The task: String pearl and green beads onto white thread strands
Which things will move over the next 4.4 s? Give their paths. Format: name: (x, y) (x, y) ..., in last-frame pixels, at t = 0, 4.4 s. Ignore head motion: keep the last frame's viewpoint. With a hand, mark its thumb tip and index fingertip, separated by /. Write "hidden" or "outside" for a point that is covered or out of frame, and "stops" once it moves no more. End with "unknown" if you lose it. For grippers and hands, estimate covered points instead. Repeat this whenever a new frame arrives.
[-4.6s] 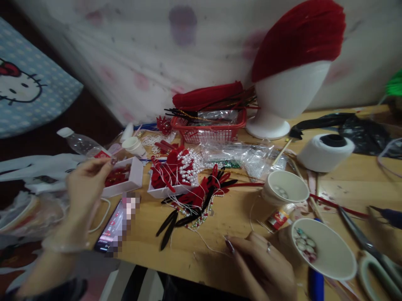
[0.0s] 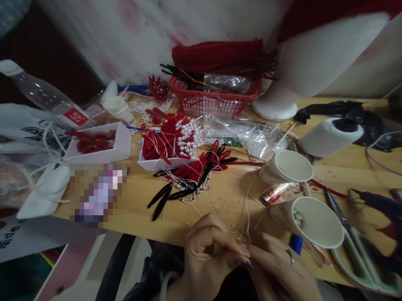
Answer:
small paper cup of green beads: (118, 109) (113, 134)
white thread strand: (242, 245) (212, 227)
left hand: (249, 262)/(246, 263) (117, 137)/(111, 117)
right hand: (248, 247)/(231, 246) (234, 225)/(227, 220)

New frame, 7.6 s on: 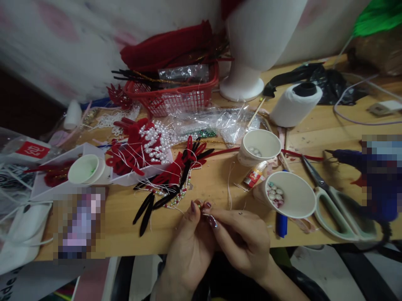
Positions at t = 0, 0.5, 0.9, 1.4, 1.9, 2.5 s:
white thread strand: (207, 216) (211, 212) (210, 211) (211, 213) (211, 216) (212, 224)
small green bead: (200, 207) (205, 208) (204, 207) (204, 209) (207, 214) hidden
left hand: (199, 207)/(200, 202) (204, 208)/(203, 201) (204, 211)/(201, 201) (206, 210)/(204, 204) (209, 212)/(203, 207) (212, 225)/(210, 222)
right hand: (215, 221)/(203, 217) (215, 218)/(205, 211) (217, 216)/(207, 213) (217, 219)/(207, 216) (219, 221)/(209, 220) (221, 228)/(211, 229)

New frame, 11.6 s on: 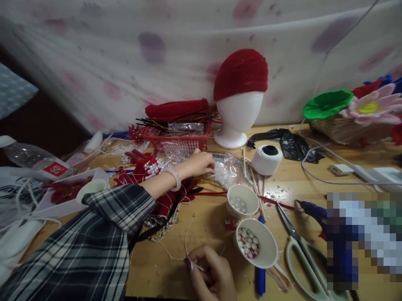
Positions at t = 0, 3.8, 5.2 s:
white thread strand: (187, 251) (163, 271) (168, 279)
right hand: (186, 258)/(184, 270) (169, 286)/(158, 284) (174, 289)/(158, 290)

